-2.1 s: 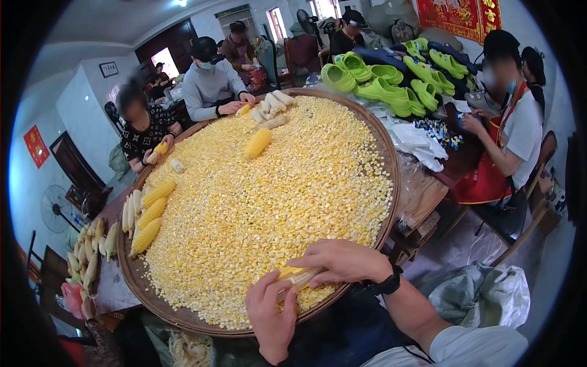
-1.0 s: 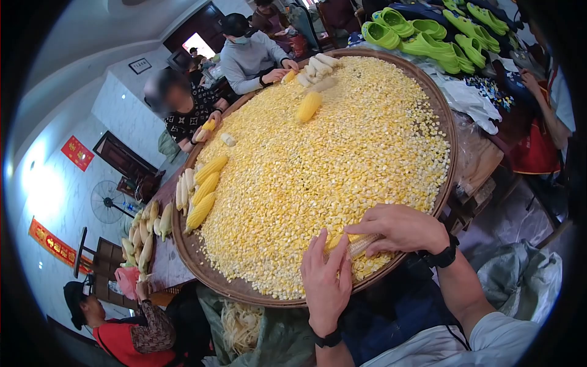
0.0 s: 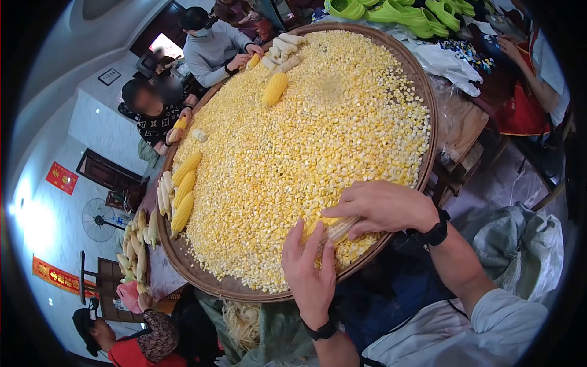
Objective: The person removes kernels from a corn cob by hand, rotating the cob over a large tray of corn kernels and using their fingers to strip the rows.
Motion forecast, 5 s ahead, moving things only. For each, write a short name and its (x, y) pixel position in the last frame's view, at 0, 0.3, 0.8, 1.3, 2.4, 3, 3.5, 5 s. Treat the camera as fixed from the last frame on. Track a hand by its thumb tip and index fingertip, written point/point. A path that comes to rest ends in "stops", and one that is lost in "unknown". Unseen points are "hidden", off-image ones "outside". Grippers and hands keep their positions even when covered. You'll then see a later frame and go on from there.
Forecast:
left hand: (328, 245)/(318, 226) (332, 246)/(328, 224) (335, 248)/(328, 231) (334, 247)/(328, 226) (336, 250)/(333, 237) (339, 247)/(333, 223) (337, 248)/(328, 226) (334, 246)/(326, 241)

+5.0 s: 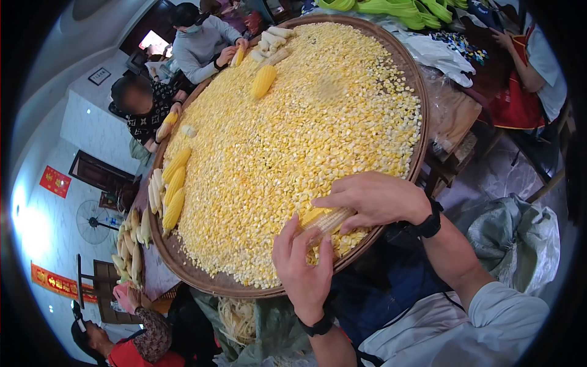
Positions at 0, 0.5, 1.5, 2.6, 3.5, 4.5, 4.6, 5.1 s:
left hand: (325, 239)/(316, 234) (320, 238)/(311, 233) (326, 237)/(311, 216) (321, 240)/(312, 222) (324, 240)/(318, 222) (322, 241)/(314, 235) (322, 241)/(314, 235) (322, 242)/(316, 225)

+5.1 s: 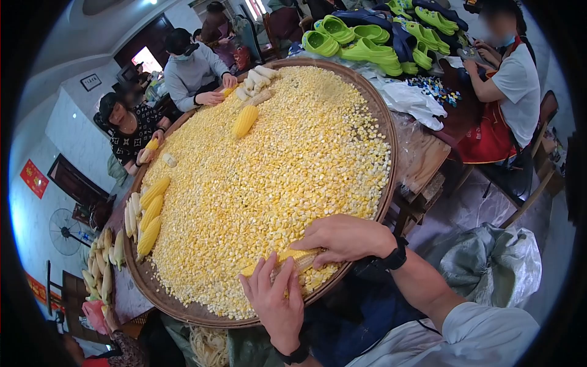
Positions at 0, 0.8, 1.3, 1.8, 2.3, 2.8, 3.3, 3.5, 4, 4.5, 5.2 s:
left hand: (294, 276)/(289, 261) (295, 274)/(290, 259) (299, 274)/(293, 259) (299, 278)/(293, 272) (300, 275)/(289, 262) (299, 275)/(295, 258) (296, 277)/(296, 259) (296, 277)/(295, 260) (298, 278)/(297, 258) (299, 277)/(296, 258) (300, 276)/(295, 271)

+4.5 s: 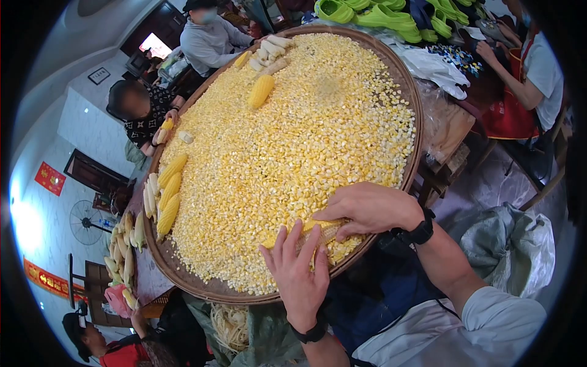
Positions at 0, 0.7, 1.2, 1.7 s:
left hand: (321, 250)/(318, 230) (322, 250)/(316, 244) (323, 252)/(315, 243) (324, 251)/(320, 232)

